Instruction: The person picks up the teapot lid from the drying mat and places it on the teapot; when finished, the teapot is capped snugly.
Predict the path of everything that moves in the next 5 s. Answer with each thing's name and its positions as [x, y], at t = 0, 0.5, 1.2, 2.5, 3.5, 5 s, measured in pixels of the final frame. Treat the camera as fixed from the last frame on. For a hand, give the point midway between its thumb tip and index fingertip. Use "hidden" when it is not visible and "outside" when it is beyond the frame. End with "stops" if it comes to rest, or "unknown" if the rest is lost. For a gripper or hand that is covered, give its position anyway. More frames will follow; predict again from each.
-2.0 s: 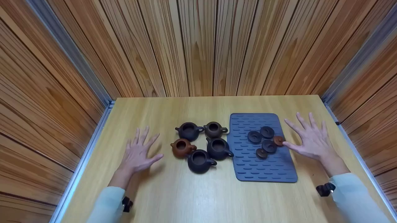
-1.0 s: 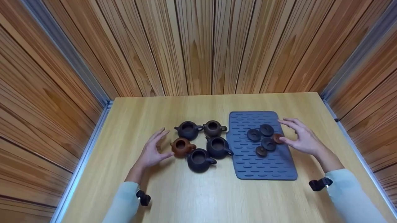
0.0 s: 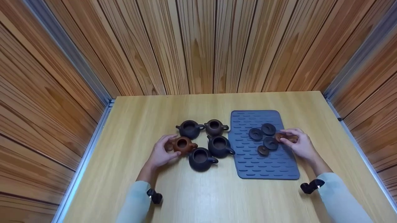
reddish-brown teapot lid: [280, 137] [280, 137] [280, 137] [276, 129] [245, 133] [205, 136]
right hand: [283, 136] [282, 135] [283, 136] [280, 128] [246, 133] [206, 135]

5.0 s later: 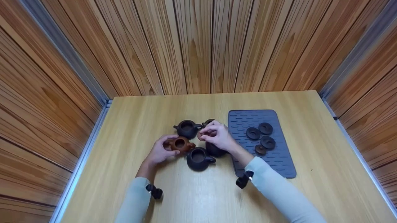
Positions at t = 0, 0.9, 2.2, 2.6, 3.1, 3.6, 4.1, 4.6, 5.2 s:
reddish-brown teapot lid: [202, 136] [185, 133] [179, 141] stops
right hand: [204, 135] [187, 133] [180, 141] [180, 142] [180, 142] [181, 142] [181, 143] [187, 140] [206, 130]

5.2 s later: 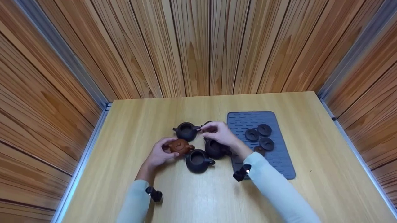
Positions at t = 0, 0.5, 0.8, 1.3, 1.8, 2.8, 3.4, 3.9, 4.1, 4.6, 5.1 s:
left hand: [181, 147] [181, 146] [181, 147] [181, 147] [181, 146] [177, 133] [183, 130] [183, 129] [185, 128] stops
right hand: [205, 132] [222, 125] [233, 124] [247, 126] [252, 132] stops

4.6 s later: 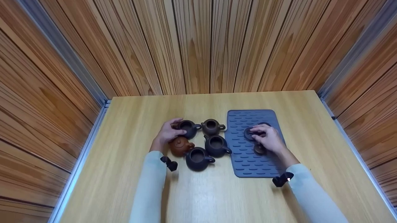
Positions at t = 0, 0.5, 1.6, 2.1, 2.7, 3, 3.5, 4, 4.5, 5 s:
dark round teapot lid: [250, 133] [250, 133] [249, 131] [244, 126] [233, 121] [226, 120] [215, 119] [205, 118] [194, 117] [186, 120]
right hand: [254, 134] [254, 133] [253, 131] [248, 125] [237, 121] [230, 120] [220, 118] [208, 117] [198, 116] [189, 119]

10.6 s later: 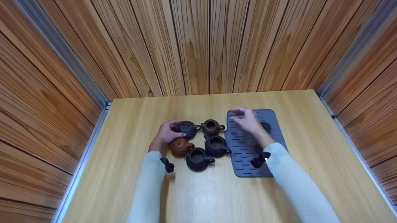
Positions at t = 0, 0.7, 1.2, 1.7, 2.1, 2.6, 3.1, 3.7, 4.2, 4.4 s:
left hand: [186, 128] [186, 128] [186, 128] [187, 128] [186, 128] [185, 128] [181, 132] [186, 148] [192, 158] [193, 158]
right hand: [234, 114] [254, 115] [264, 121] [266, 126] stops

